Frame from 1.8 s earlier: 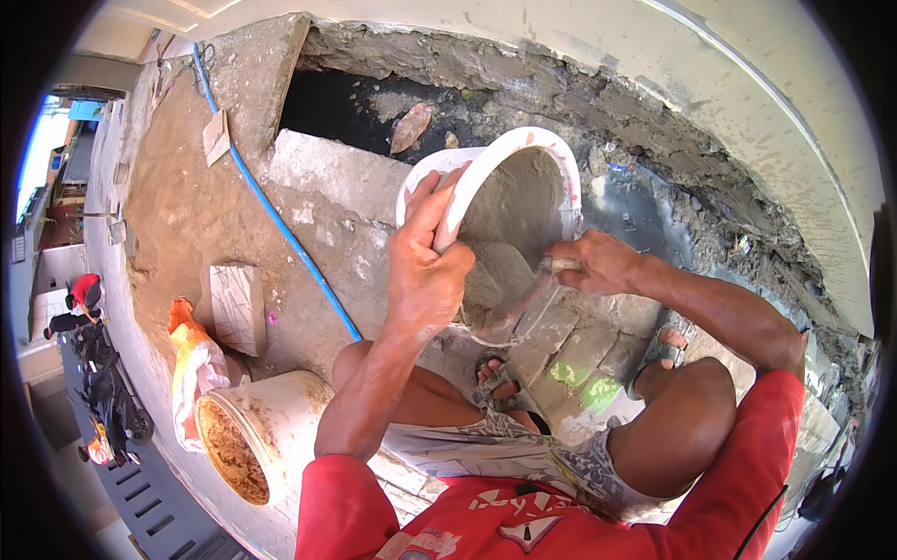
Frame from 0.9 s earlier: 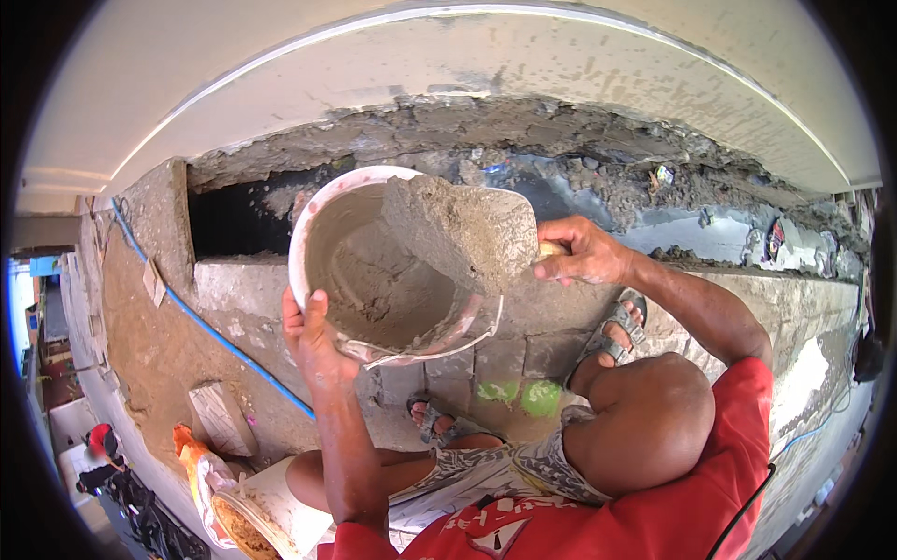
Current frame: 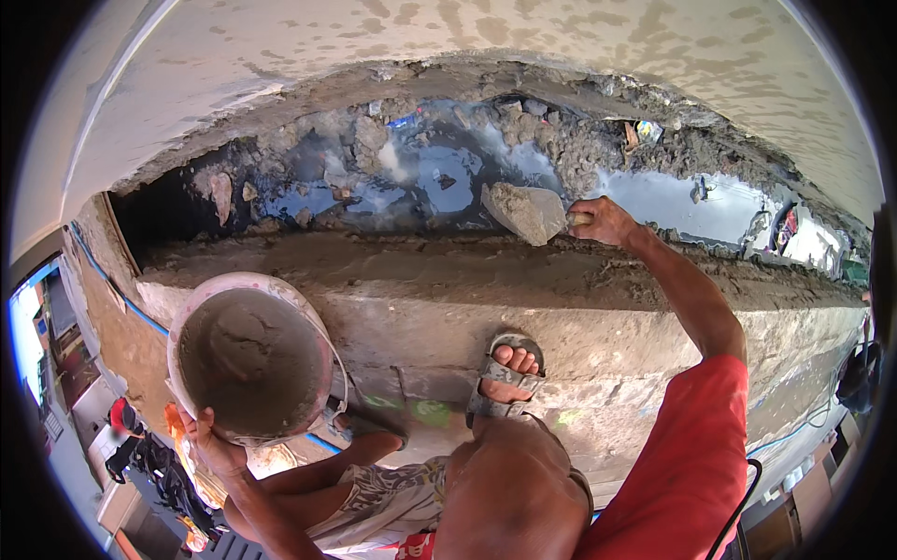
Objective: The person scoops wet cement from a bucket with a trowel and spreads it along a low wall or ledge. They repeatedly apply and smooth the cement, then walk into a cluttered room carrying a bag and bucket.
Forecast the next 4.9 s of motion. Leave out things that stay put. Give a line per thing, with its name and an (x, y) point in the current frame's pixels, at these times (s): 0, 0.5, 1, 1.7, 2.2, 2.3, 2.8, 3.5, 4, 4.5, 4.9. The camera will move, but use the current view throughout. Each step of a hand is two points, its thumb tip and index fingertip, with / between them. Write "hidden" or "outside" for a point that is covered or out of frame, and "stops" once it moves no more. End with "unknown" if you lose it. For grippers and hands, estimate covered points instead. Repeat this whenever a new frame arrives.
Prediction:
wooden-handled metal trowel: (533, 213) (506, 207) (456, 232) (450, 247) (474, 267) (486, 268) (435, 232) (470, 274) (479, 243) (536, 287) (471, 252)
left hand: (206, 412)/(188, 388) (210, 418)/(187, 392) (216, 423)/(192, 397) (219, 421)/(199, 397) (220, 422)/(199, 399) (220, 423)/(200, 400) (222, 423)/(201, 402) (220, 420)/(200, 396) (224, 423)/(202, 399) (219, 422)/(198, 397) (214, 417)/(196, 393)
right hand: (572, 234)/(569, 215) (545, 222)/(540, 205) (498, 221)/(489, 207) (496, 239)/(479, 224) (545, 266)/(529, 249) (559, 258)/(542, 244) (475, 220)/(462, 212) (529, 256)/(509, 245) (520, 228)/(507, 221) (593, 269)/(569, 254) (522, 241)/(509, 230)

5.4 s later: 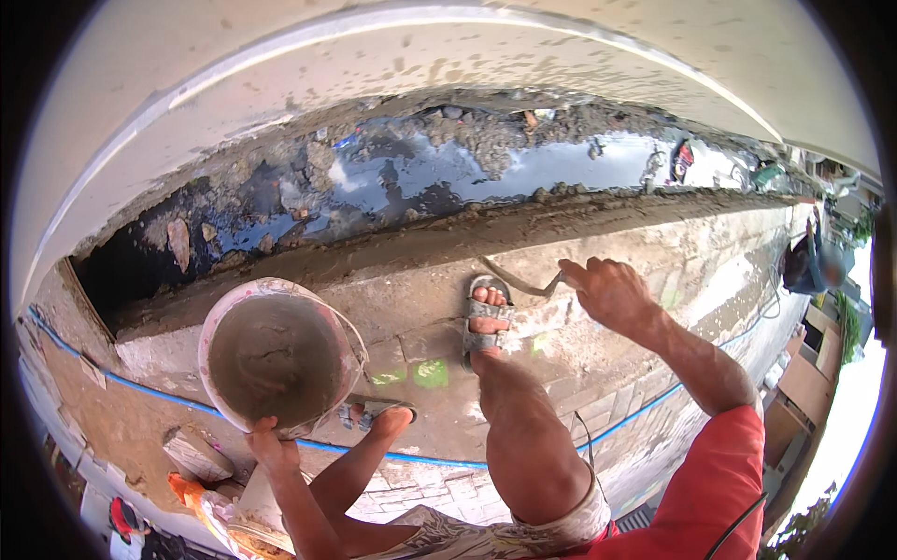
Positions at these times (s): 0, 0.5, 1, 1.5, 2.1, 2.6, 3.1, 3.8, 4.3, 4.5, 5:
white plastic cement bucket: (276, 357) (471, 424) (693, 508) (703, 453) (845, 365) (818, 419) (770, 451) (713, 373) (637, 303) (608, 298) (543, 328)
wooden-handled metal trowel: (526, 283) (585, 397) (655, 478) (698, 447) (805, 335) (751, 381) (696, 418) (679, 376) (629, 320) (630, 302) (583, 193)
left hand: (273, 420)/(259, 397) (417, 518)/(337, 453) outside outside/(648, 493) (812, 439)/(854, 383) (783, 471)/(821, 433) (737, 496)/(747, 493) (693, 443)/(672, 423) (631, 359)/(604, 327) (605, 358)/(575, 331) (560, 389)/(523, 376)
right hand: (581, 290)/(565, 270) (674, 399)/(666, 366) (701, 472)/(703, 426) (728, 447)/(736, 403) (819, 315)/(814, 293) (762, 369)/(752, 360) (731, 407)/(715, 391) (720, 360)/(699, 344) (673, 300)/(651, 290) (667, 277)/(648, 269) (614, 194)/(599, 182)

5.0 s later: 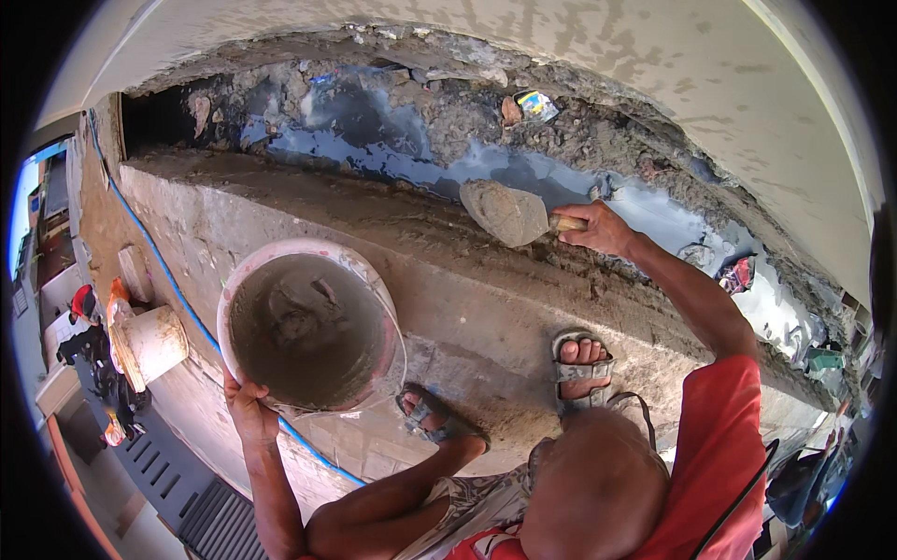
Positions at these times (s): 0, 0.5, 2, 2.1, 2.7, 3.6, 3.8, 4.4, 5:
wooden-handled metal trowel: (512, 214) (521, 197) (478, 249) (482, 248) (432, 223) (473, 229) (483, 246) (442, 227) (318, 266)
left hand: (263, 388)/(241, 343) (264, 393)/(238, 343) (267, 387)/(243, 337) (267, 387)/(243, 337) (266, 385)/(244, 335) (265, 384)/(239, 337) (265, 375)/(241, 327) (269, 360)/(242, 328) (232, 316)/(244, 288)
right hand: (560, 238)/(551, 213) (560, 217)/(552, 195) (569, 264)/(536, 237) (572, 263)/(541, 236) (488, 212)/(467, 202) (531, 229)/(507, 216) (553, 258)/(526, 236) (506, 239)/(480, 216) (369, 279)/(373, 262)

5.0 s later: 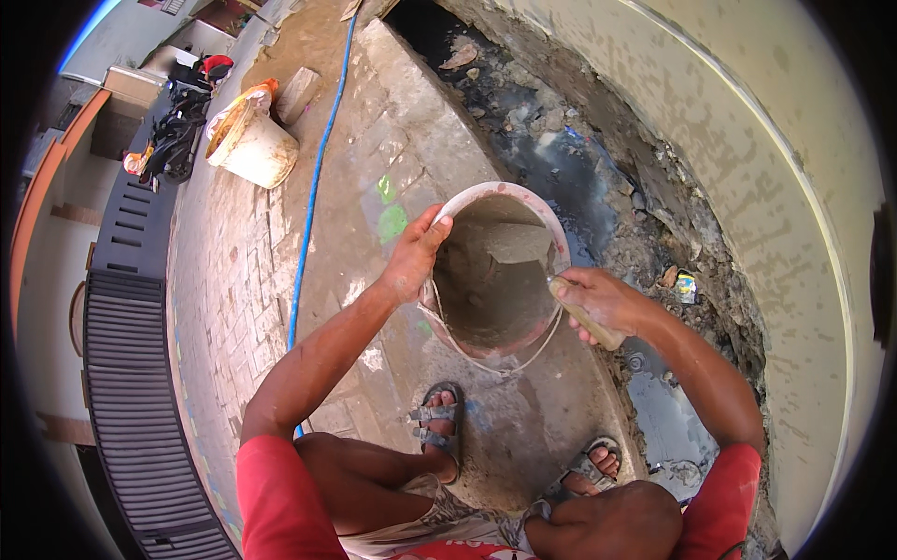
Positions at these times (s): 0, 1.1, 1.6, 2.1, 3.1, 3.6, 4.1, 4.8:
wooden-handled metal trowel: (530, 255) (479, 283) (483, 304) (457, 285) (486, 242) (493, 240) (505, 236) (518, 286)
left hand: (449, 214)/(460, 208) (458, 227)/(470, 219) (465, 226)/(475, 219) (461, 219)/(480, 221) (458, 212)/(474, 215) (463, 213)/(478, 216) (484, 217)/(492, 214) (504, 218)/(506, 209)
right hand: (561, 296)/(561, 289) (518, 327)/(520, 309) (516, 336)/(518, 319) (493, 331)/(493, 314) (526, 283)/(524, 272) (525, 280)/(523, 277) (532, 284)/(538, 274) (550, 330)/(552, 328)

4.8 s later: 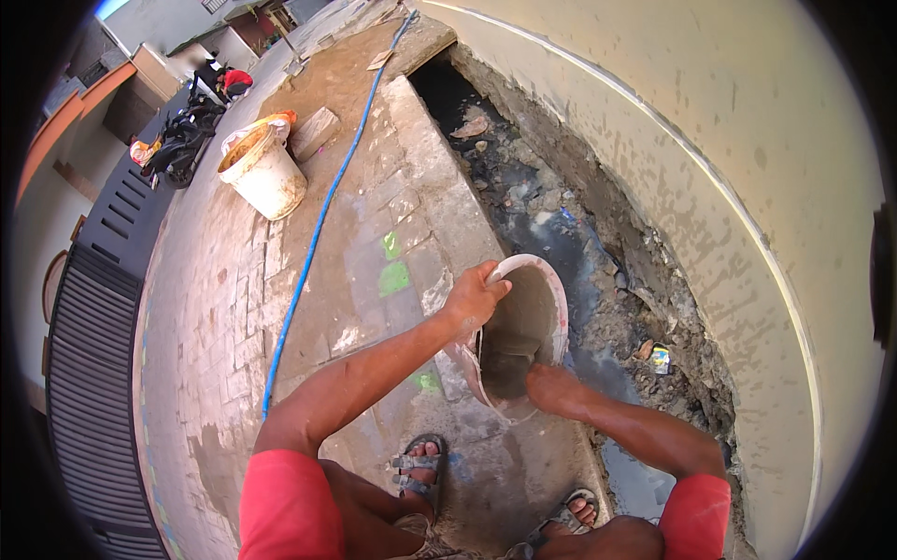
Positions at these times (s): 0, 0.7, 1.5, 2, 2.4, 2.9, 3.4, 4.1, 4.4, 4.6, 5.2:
white plastic cement bucket: (507, 333) (506, 343) (508, 336) (525, 326) (518, 319) (487, 341) stops
wooden-handled metal trowel: (510, 350) (521, 331) (488, 366) (500, 364) (547, 343) (617, 411) (578, 423) (588, 429) (597, 443) (604, 416) (588, 425)
left hand: (510, 286)/(511, 280) (498, 310)/(516, 289) (487, 312)/(510, 284) (519, 311)/(519, 278) (471, 290)/(467, 270) (447, 317)/(444, 294) (452, 311)/(447, 290) stops
right hand: (537, 390)/(538, 390) (564, 354)/(549, 337) (544, 405)/(530, 373) (529, 402)/(523, 370) (576, 403)/(574, 368) (629, 449)/(637, 427) (612, 452)/(610, 434) (610, 476)/(613, 449) (630, 483)/(628, 459) (636, 444)/(631, 427) (614, 465)/(613, 441)

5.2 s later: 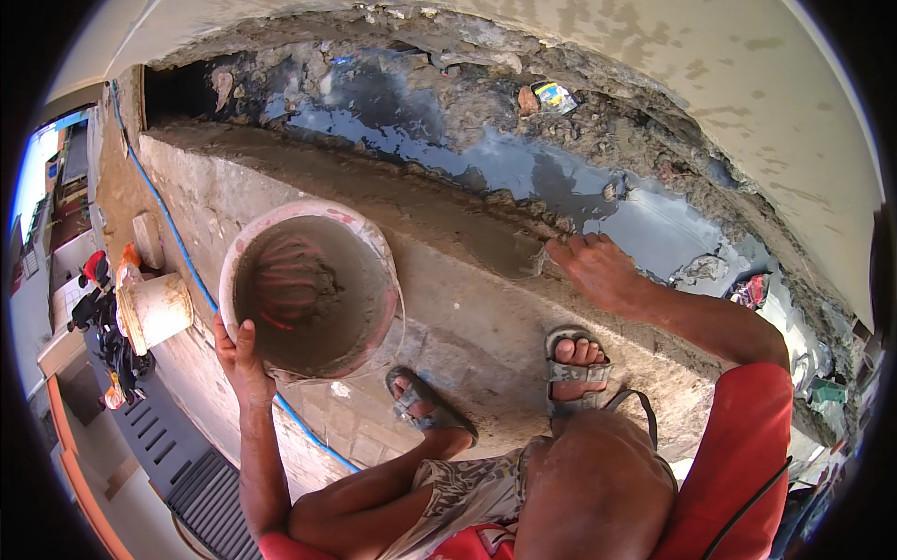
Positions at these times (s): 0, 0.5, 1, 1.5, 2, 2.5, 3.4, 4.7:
white plastic cement bucket: (308, 288) (309, 287) (306, 284) (319, 273) (320, 280) (313, 285) (313, 265) (336, 260)
wooden-handled metal trowel: (510, 249) (544, 233) (566, 289) (387, 271) (315, 267) (305, 256) (329, 292) (325, 239)
left hand: (248, 322)/(235, 299) (245, 317)/(235, 294) (242, 318)/(232, 294) (269, 313)/(246, 263) (260, 289)/(264, 258) (251, 272)/(265, 239) (252, 242)/(259, 221) (297, 218)/(300, 201)
right hand: (581, 270)/(557, 244) (600, 240)/(582, 221) (633, 309)/(617, 282) (486, 330)/(466, 293) (379, 316)/(362, 282) (390, 299)/(365, 262) (446, 313)/(393, 280) (406, 242)/(366, 217)

